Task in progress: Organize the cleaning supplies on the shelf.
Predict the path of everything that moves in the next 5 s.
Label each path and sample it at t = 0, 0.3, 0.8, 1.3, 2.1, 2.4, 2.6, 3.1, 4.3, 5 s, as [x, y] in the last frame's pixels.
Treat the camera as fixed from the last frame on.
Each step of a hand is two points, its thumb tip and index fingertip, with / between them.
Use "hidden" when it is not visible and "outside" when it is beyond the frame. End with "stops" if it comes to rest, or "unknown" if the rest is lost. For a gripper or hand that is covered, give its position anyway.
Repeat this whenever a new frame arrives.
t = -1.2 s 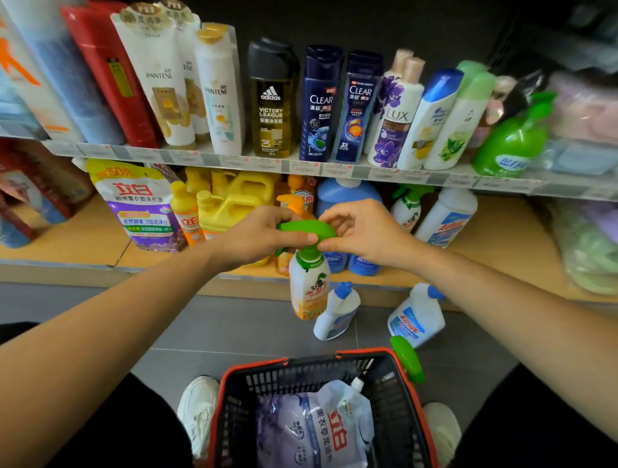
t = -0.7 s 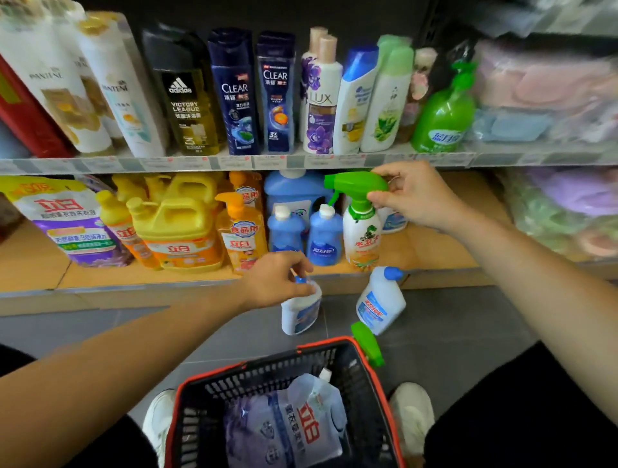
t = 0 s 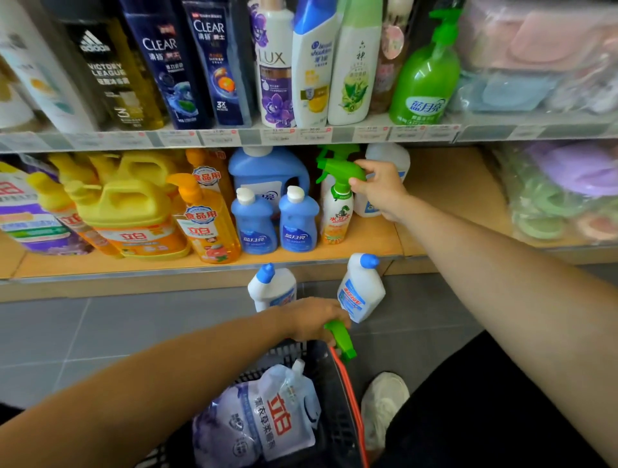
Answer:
white spray bottle with green trigger: [337, 206] [339, 202] [337, 166] stops
white spray bottle with green trigger: [339, 344] [336, 327] [320, 276] [313, 248] [337, 220] stops
white cleaner bottle with blue cap: [273, 290] [273, 290] [273, 290] [273, 290] [275, 295] [275, 297] [280, 292] [297, 264] [269, 268] [281, 263]
white cleaner bottle with blue cap: [360, 289] [360, 289] [360, 289] [360, 289] [360, 289] [360, 289] [360, 289] [364, 289] [366, 195] [359, 177]
left hand: [333, 342]/[346, 325] [340, 322]/[343, 301] [317, 232]/[304, 232] [317, 209]/[327, 209] [270, 289]/[262, 269] [275, 283]/[271, 266] [280, 271]/[268, 259] [284, 238]/[278, 224] [277, 242]/[277, 219] [285, 237]/[283, 215]
right hand: [351, 184]/[354, 165] [355, 192]/[365, 164] [350, 257]/[338, 241] [318, 243]/[319, 226] [341, 199]/[334, 174] [337, 199]/[339, 166] [355, 206]/[371, 198] [358, 274]/[365, 255] [397, 175]/[398, 164] [380, 188]/[402, 181]

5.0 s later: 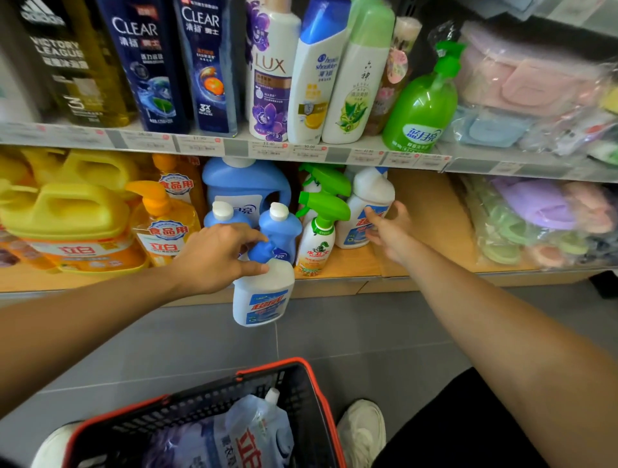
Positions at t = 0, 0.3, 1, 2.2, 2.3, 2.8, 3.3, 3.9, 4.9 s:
white cleaner bottle with blue cap: [263, 290] [254, 295] [261, 296] [364, 230] [365, 229] [369, 231] [374, 222] stops
white cleaner bottle with blue cap: [365, 208] [369, 195] stops
small blue bottle with white cap: [225, 216] [225, 216] [225, 216] [225, 216] [225, 216] [225, 216] [219, 242] [215, 251] [197, 253]
small blue bottle with white cap: [278, 234] [278, 234] [278, 234] [278, 234] [278, 234] [278, 234] [272, 243] [268, 251] [260, 263]
orange pump bottle: [164, 227] [164, 227] [164, 227] [164, 227] [164, 227] [164, 227] [164, 227] [164, 227] [152, 241]
left hand: [269, 262]/[266, 235] [265, 267]/[262, 241] [266, 265]/[266, 236] [263, 245]/[275, 199] [262, 246]/[275, 199] [266, 248]/[277, 199] [226, 220]/[227, 192] [227, 220]/[220, 208] [168, 206]/[173, 179]
right hand: [364, 210]/[384, 203] [321, 259]/[336, 239] [293, 299]/[295, 261] [370, 239]/[384, 210] [371, 238]/[392, 216] [375, 240]/[391, 227] [276, 235]/[276, 206] [280, 234]/[265, 216] [222, 229]/[221, 215]

